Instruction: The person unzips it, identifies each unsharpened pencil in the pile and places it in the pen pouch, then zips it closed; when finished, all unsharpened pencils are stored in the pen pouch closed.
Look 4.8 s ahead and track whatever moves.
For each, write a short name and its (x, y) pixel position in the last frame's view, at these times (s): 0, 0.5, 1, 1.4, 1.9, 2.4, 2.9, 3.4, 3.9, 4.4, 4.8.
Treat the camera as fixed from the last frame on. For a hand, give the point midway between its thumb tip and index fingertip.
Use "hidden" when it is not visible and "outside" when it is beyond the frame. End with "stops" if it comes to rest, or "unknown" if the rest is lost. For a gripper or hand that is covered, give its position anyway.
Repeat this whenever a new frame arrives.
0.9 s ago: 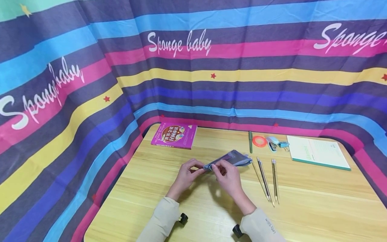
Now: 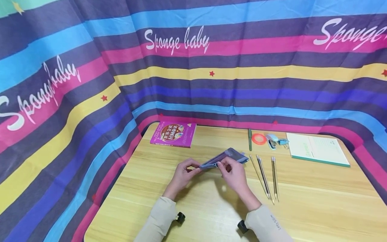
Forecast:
gray mesh zippered pen pouch: (224, 159) (222, 159) (219, 161) (217, 163) (217, 163) (217, 164) (218, 165) (217, 163) stops
left hand: (201, 170) (198, 170) (194, 171) (189, 171) (189, 172) (189, 172) (191, 173) (192, 170) (190, 166) stops
right hand: (219, 168) (223, 166) (232, 165) (244, 163) (248, 163) (248, 163) (242, 162) (242, 165) (240, 170) stops

